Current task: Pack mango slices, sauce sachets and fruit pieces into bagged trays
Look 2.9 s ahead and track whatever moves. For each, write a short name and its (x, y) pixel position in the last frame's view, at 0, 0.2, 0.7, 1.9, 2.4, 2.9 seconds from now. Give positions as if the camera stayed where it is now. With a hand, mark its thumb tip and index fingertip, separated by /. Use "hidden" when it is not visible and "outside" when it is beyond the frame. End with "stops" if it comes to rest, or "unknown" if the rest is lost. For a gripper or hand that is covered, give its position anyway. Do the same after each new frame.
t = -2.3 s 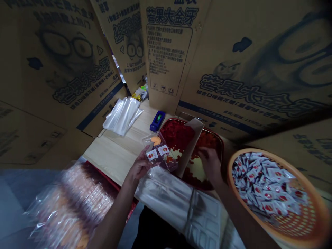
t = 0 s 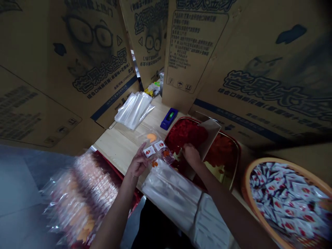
clear plastic tray with mango slice and sachets: (155, 150) (155, 149) (166, 150) (193, 165) hidden hidden
left hand: (149, 160)/(146, 142) (149, 159)/(147, 141) (159, 160)/(157, 140) (184, 174)/(183, 148) unknown
right hand: (185, 150)/(184, 149) (203, 151)/(204, 151) (222, 170)/(216, 167) (219, 208)/(217, 198) (210, 200)/(213, 192) outside

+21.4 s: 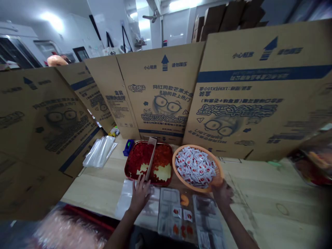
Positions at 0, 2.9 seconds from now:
left hand: (148, 193)/(150, 182) (152, 183)/(151, 172)
right hand: (210, 179)/(217, 176) (157, 157)/(157, 156)

